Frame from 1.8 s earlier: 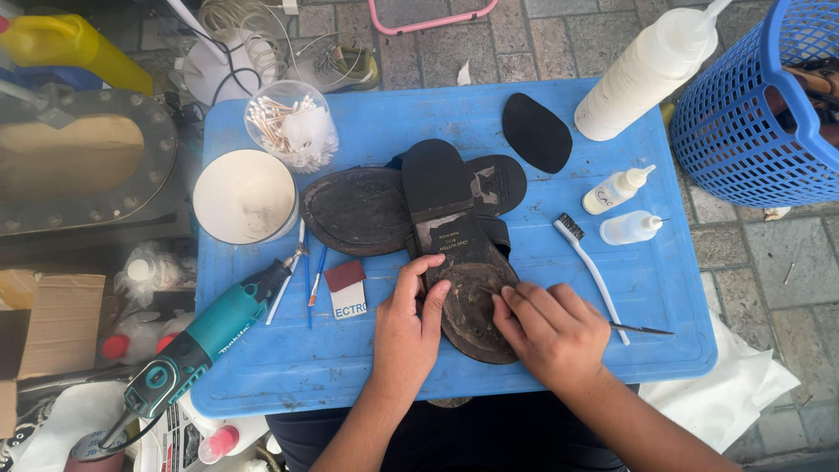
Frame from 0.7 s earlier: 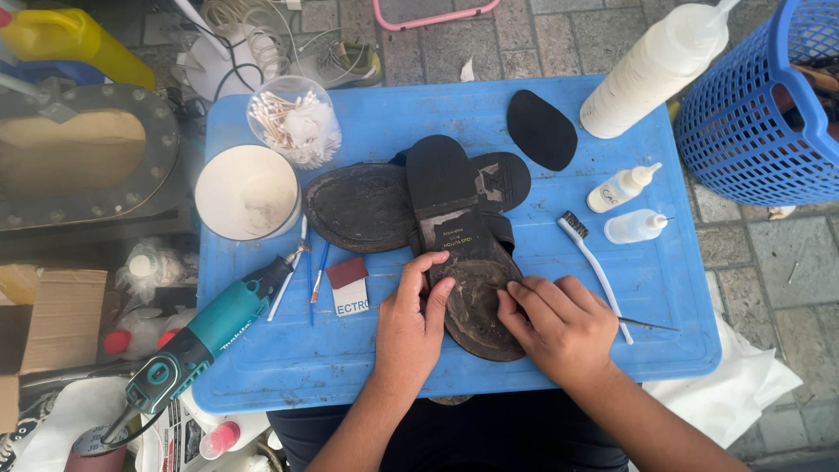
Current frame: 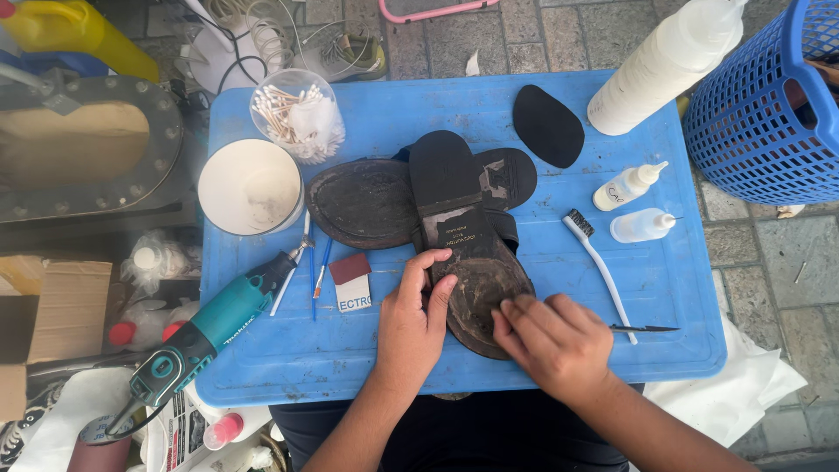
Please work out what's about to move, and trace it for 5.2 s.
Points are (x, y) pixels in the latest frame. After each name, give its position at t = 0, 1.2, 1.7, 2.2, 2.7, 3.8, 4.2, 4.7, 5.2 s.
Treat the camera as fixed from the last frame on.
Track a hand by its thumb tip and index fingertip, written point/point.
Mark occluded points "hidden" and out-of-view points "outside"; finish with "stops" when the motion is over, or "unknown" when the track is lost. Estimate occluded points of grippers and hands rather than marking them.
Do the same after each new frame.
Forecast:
thin double-ended scraping knife: (585, 324) (583, 312) (582, 308) (575, 318) (579, 324) (581, 313) (571, 323) (590, 318) (600, 305)
left hand: (453, 278)/(445, 254) (454, 278)/(446, 252) (456, 278)/(446, 254) (455, 278)/(445, 253) (456, 279)/(446, 255) (456, 277)/(446, 252) (455, 280)/(445, 254) (485, 320)/(462, 273) (491, 343)/(475, 336)
right hand: (501, 305)/(510, 301) (498, 297)/(507, 292) (498, 297)/(506, 292) (494, 307)/(505, 301) (494, 310)/(505, 304) (495, 304)/(505, 299) (490, 319)/(500, 313) (532, 313)/(535, 297) (545, 302)/(551, 287)

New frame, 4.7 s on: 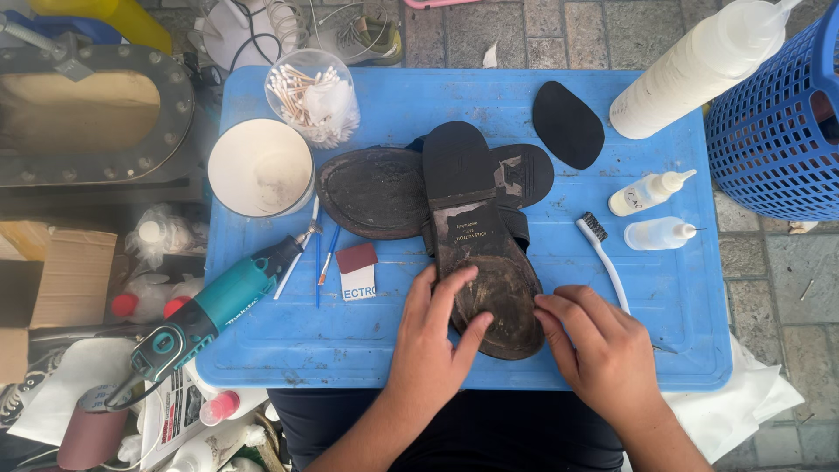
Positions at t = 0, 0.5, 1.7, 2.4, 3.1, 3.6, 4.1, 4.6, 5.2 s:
thin double-ended scraping knife: (599, 324) (610, 311) (608, 316) (596, 307) (594, 303) (578, 319) stops
left hand: (491, 319)/(471, 270) (495, 342)/(479, 334) (483, 292)/(446, 258) (460, 275)/(447, 242) (460, 270)/(444, 245) stops
right hand: (539, 315)/(544, 298) (553, 304)/(560, 289) (540, 314)/(548, 301) (519, 298)/(531, 291) (506, 286)/(527, 287) (494, 303)/(516, 301) stops

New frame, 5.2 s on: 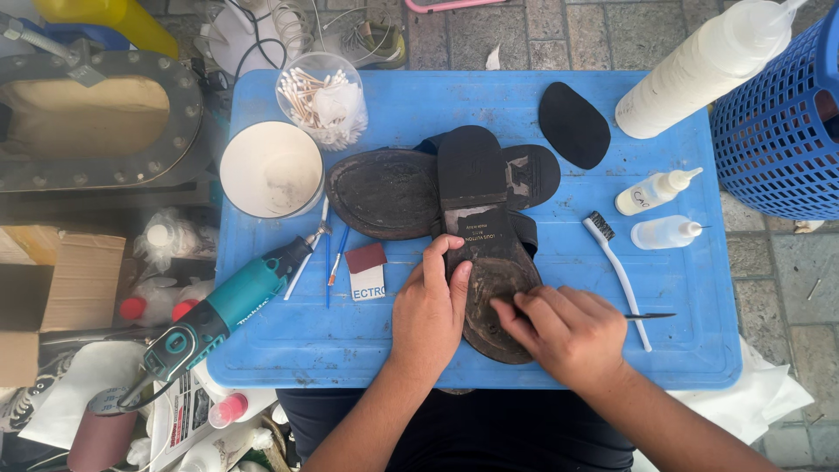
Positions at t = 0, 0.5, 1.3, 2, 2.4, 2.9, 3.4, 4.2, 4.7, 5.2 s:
thin double-ended scraping knife: (587, 312) (586, 316) (585, 310) (583, 313) (604, 305) (600, 314) (596, 322) (591, 321) (586, 321) (646, 312)
left hand: (466, 263)/(450, 241) (468, 264)/(451, 241) (462, 263)/(448, 239) (460, 260)/(451, 239) (459, 260)/(449, 242) (460, 259)/(450, 240) (461, 259)/(451, 240) (460, 258)/(450, 239) (459, 259)/(449, 242) (507, 320)/(486, 267)
right hand: (500, 302)/(525, 302) (500, 303)/(526, 305) (500, 303)/(525, 303) (499, 300)/(525, 300) (518, 297)/(544, 303) (516, 304)/(542, 310) (515, 312)/(540, 316) (506, 316)/(530, 314) (505, 310)/(528, 308) (601, 307)/(619, 306)

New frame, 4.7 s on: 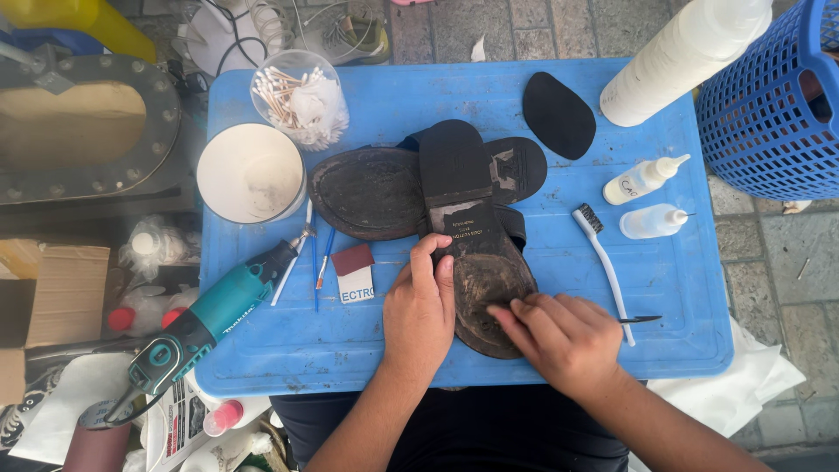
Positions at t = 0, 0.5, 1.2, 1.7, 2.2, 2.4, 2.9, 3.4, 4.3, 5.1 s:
black sandal with plain heel and scuffed sole: (471, 239) (478, 231) (488, 237) stops
thin double-ended scraping knife: (578, 317) (638, 307) (706, 289) (729, 299) (721, 297) (726, 296) stops
small translucent needle-tip bottle: (652, 222) (652, 222) (652, 222) (678, 228) (646, 126) (649, 126) (645, 132) stops
small cream glue bottle with handwritten label: (640, 180) (640, 180) (640, 180) (640, 180) (640, 180) (640, 180) (640, 180) (706, 168) (724, 158) (721, 157)
left hand: (450, 258)/(439, 241) (499, 319)/(476, 266) (638, 256)/(633, 209) (695, 245)/(681, 205) (668, 135)/(658, 103) (668, 139)/(652, 108) (622, 137)/(622, 118) (719, 189)/(696, 168) (722, 182)/(696, 174) (715, 178)/(702, 183)
right hand: (497, 308)/(520, 306) (594, 303)/(611, 302) (677, 278)/(693, 280) (668, 301)/(688, 296) (664, 300)/(681, 294) (666, 300)/(683, 293) (669, 299)/(684, 293) (668, 298)/(684, 292) (654, 295)/(678, 279) (647, 299)/(668, 284)

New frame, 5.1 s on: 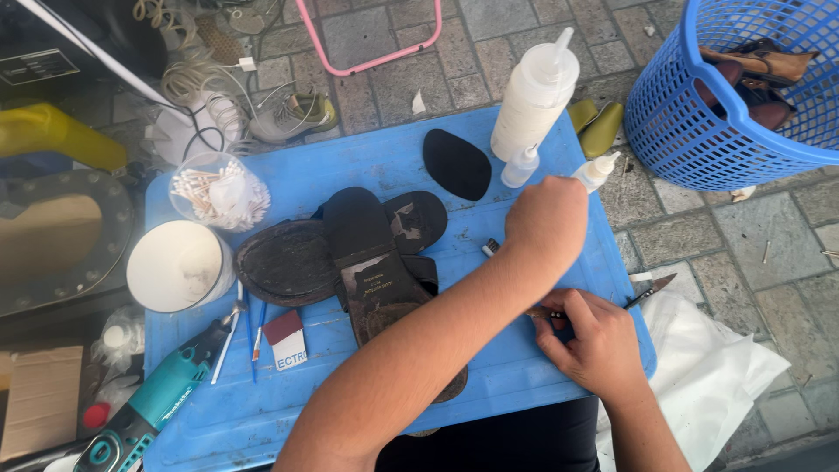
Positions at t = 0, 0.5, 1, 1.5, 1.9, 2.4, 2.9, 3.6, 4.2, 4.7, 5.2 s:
thin double-ended scraping knife: (603, 308) (570, 315) (473, 331) (465, 345) (472, 345) (468, 356) (476, 342) (467, 353) (473, 338) (466, 336) (469, 352)
left hand: (574, 200)/(567, 206) (348, 324)/(343, 302) (363, 336)/(333, 303) (360, 327)/(318, 289) (364, 327)/(325, 288) (362, 327)/(326, 288) (364, 327)/(327, 289) (362, 325)/(325, 288) (362, 327)/(313, 284) (392, 377)/(317, 284) (399, 408)/(323, 285)
right hand: (537, 322)/(549, 305) (510, 327)/(507, 314) (422, 357)/(417, 342) (403, 347)/(406, 342) (409, 344)/(410, 339) (404, 355)/(403, 350) (411, 343)/(410, 338) (404, 355)/(403, 349) (409, 334)/(408, 328) (401, 333)/(399, 324) (406, 355)/(405, 348)

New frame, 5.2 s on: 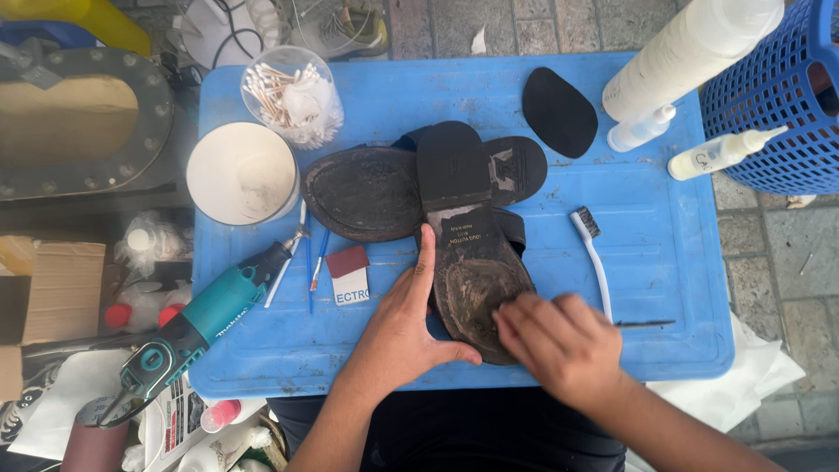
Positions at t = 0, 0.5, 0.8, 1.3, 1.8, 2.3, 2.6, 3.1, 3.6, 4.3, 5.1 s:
black sandal with plain heel and scuffed sole: (469, 241) (467, 241) (468, 241) (468, 248) (462, 251) (471, 271) stops
thin double-ended scraping knife: (583, 320) (586, 333) (585, 340) (629, 311) (644, 299) (644, 278) (638, 273) (637, 269) (628, 289) (640, 278) (657, 270)
left hand: (483, 365)/(418, 223) (485, 366)/(420, 223) (486, 365)/(420, 224) (418, 323)/(462, 225) (453, 250)/(524, 227) (490, 338)/(496, 212) (503, 346)/(497, 218) (516, 353)/(495, 229) (517, 346)/(497, 228) stops
right hand: (503, 312)/(508, 305) (506, 315)/(514, 308) (506, 318)/(512, 311) (570, 293)/(585, 292) (582, 287)/(598, 281) (581, 273)/(588, 264) (565, 263)/(570, 254) (560, 267)/(565, 259) (551, 282)/(554, 273) (551, 271)/(558, 263) (582, 254)/(596, 248)

